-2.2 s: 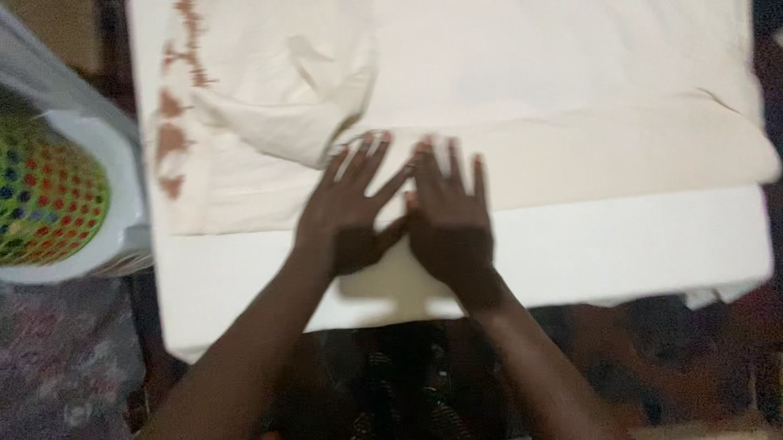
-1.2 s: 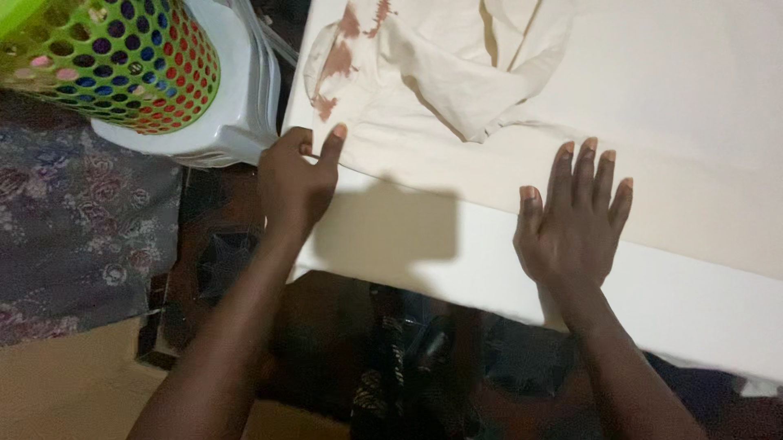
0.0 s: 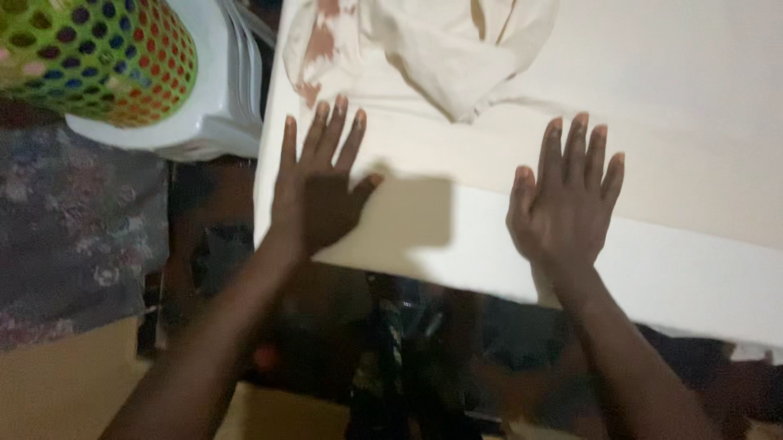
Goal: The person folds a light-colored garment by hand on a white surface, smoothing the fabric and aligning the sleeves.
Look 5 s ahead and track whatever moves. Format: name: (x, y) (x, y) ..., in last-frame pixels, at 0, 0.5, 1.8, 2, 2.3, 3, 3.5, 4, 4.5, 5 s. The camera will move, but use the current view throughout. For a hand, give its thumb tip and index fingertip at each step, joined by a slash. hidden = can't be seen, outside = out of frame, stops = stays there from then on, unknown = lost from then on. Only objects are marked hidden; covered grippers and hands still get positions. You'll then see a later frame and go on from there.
cream long-sleeved shirt with brown tie-dye patches: (593, 73) (593, 73) (629, 58) (602, 73) (614, 67) (636, 62) stops
left hand: (382, 178)/(355, 113) (471, 160)/(472, 110) (535, 147)/(541, 133) (590, 133)/(594, 101) (613, 106)/(591, 103) (611, 97)/(584, 85) (667, 177)/(670, 144) (693, 206)/(683, 125) (690, 207)/(681, 125) (682, 190)/(685, 117)
right hand: (523, 167)/(558, 122) (512, 162)/(553, 116) outside outside outside (699, 226)/(768, 163) (729, 180)/(770, 135) outside (751, 196)/outside (646, 229)/(730, 168)

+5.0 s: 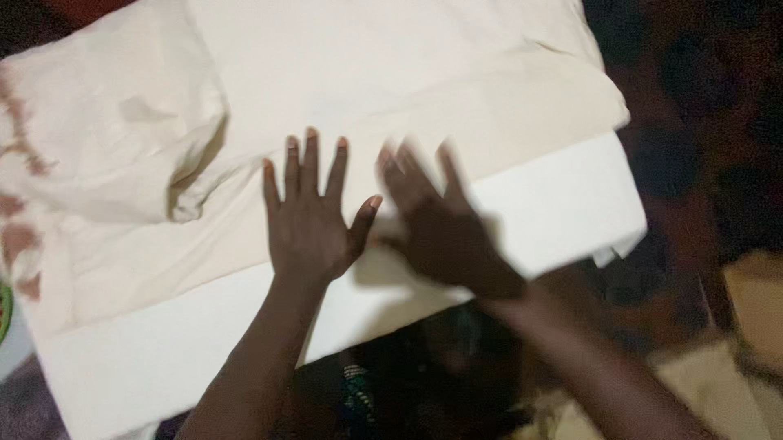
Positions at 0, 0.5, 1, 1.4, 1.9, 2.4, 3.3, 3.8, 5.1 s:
left hand: (374, 197)/(340, 141) (347, 187)/(327, 137) (344, 211)/(315, 159) (130, 322)/(82, 276) (70, 303)/(51, 324) (183, 277)/(167, 262) (143, 315)/(54, 300) (320, 201)/(285, 155) (347, 211)/(298, 150)
right hand: (387, 235)/(404, 157) (500, 125)/(555, 72) (332, 178)/(356, 119) (325, 179)/(354, 120) (323, 180)/(352, 122) (325, 186)/(352, 127) (320, 182)/(351, 122) (334, 186)/(360, 124) (565, 52)/(604, 10)

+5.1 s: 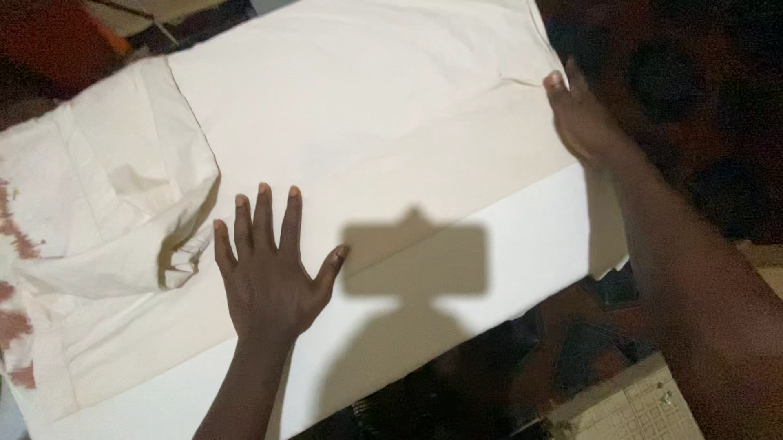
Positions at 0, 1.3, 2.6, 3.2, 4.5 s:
cream long-sleeved shirt with brown tie-dye patches: (306, 159) (306, 159) (306, 159) (306, 159) (222, 109)
left hand: (344, 245)/(291, 189) (342, 238)/(289, 184) (163, 372)/(87, 341) (157, 379)/(43, 372) (164, 370)/(88, 362)
right hand: (541, 74)/(574, 32) (509, 107)/(534, 58) (303, 215)/(321, 157) (307, 212)/(324, 151) (65, 62)/(108, 82)

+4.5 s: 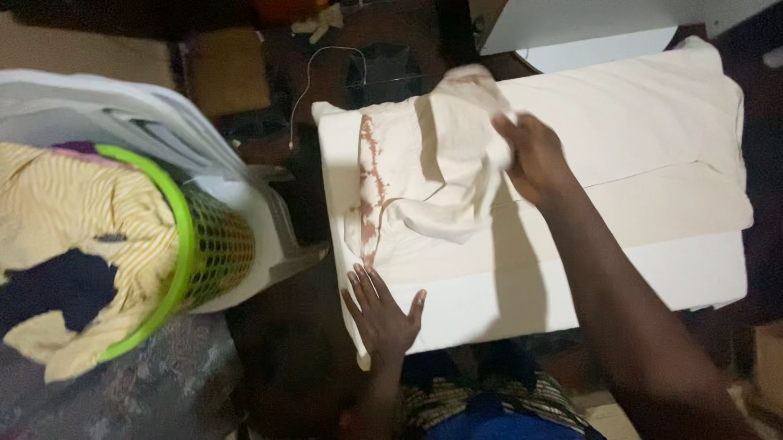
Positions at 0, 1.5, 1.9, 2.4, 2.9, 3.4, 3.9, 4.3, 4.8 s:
cream long-sleeved shirt with brown tie-dye patches: (551, 165) (545, 176) (544, 197) (543, 183) (541, 182) (540, 183) (542, 172) (520, 189) (521, 189)
left hand: (421, 292)/(365, 270) (438, 314)/(433, 276) (439, 308)/(434, 277) (442, 307)/(436, 273) (442, 302)/(433, 271) (408, 252)/(413, 242) (387, 247)/(403, 239) (403, 251)/(393, 249) (400, 256)/(396, 262)
right hand: (496, 122)/(494, 130) (471, 121)/(470, 93) (654, 79)/(665, 59) (545, 268)/(551, 241) (552, 260)/(554, 252) (640, 246)/(640, 240) (727, 208)/(729, 202) (713, 202)/(712, 194) (712, 197)/(715, 193)

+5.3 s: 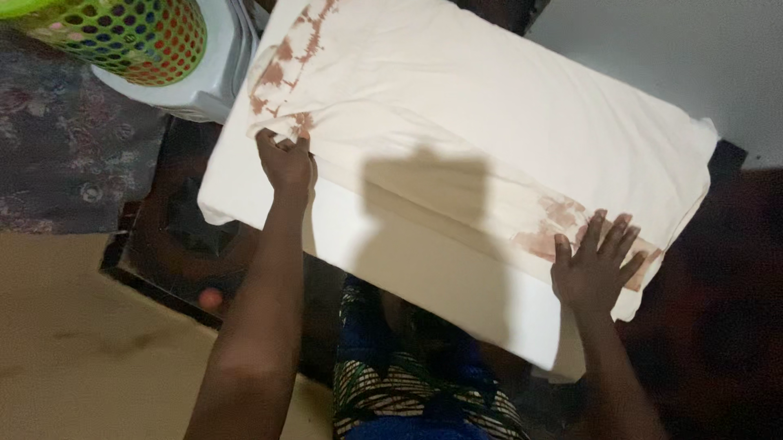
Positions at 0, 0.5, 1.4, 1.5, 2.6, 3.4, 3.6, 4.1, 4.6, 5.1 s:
cream long-sleeved shirt with brown tie-dye patches: (471, 147) (463, 136) (466, 133) (469, 128) (468, 144) stops
left hand: (306, 140)/(282, 134) (335, 153)/(324, 147) (330, 158)/(325, 146) (329, 159)/(326, 147) (415, 175)/(419, 156) (364, 184)/(375, 135) (402, 186)/(413, 137) (406, 184)/(414, 134) (412, 188)/(413, 134) (415, 194)/(416, 136)
right hand: (562, 236)/(606, 212) (540, 196)/(564, 186) (423, 102)/(423, 101) (419, 119)/(425, 105) (458, 198)/(494, 168) (439, 184)/(480, 158) (397, 199)/(431, 167) (498, 249)/(542, 225) (596, 321)/(655, 319) (539, 237)/(589, 211)

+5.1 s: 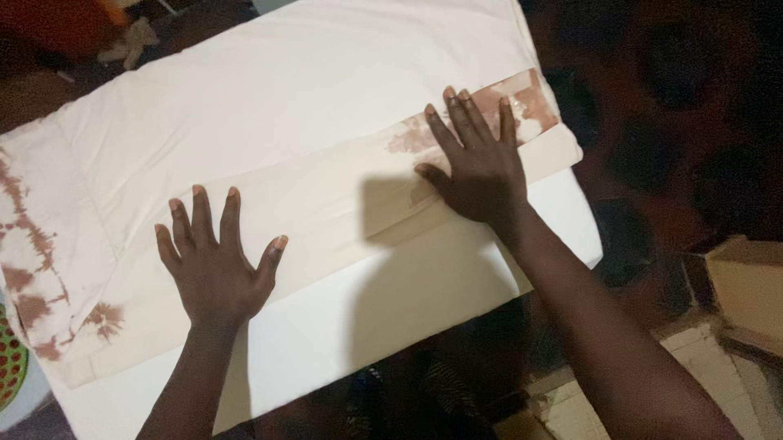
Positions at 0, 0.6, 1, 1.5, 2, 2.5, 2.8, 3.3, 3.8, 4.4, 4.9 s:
cream long-sleeved shirt with brown tie-dye patches: (288, 153) (288, 153) (288, 153) (288, 153) (288, 153) (288, 153) (288, 153) (288, 153) (288, 153) (288, 153) (281, 133)
left hand: (280, 242)/(229, 194) (421, 177)/(393, 133) (216, 241)/(172, 191) (31, 318)/outside (286, 281)/(249, 223) (119, 342)/(49, 327) (118, 341)/(30, 355) (119, 342)/(24, 358) (97, 349)/(4, 368) (64, 348)/(46, 360) (70, 326)/(69, 360)
right hand: (414, 170)/(428, 110) (412, 171)/(426, 108) (408, 168)/(420, 102) (392, 162)/(413, 104) (401, 157)/(416, 101) (403, 154)/(415, 100) (397, 152)/(416, 94) (417, 161)/(457, 109) (442, 274)/(479, 221) (528, 157)/(519, 175) (511, 121)/(516, 132)

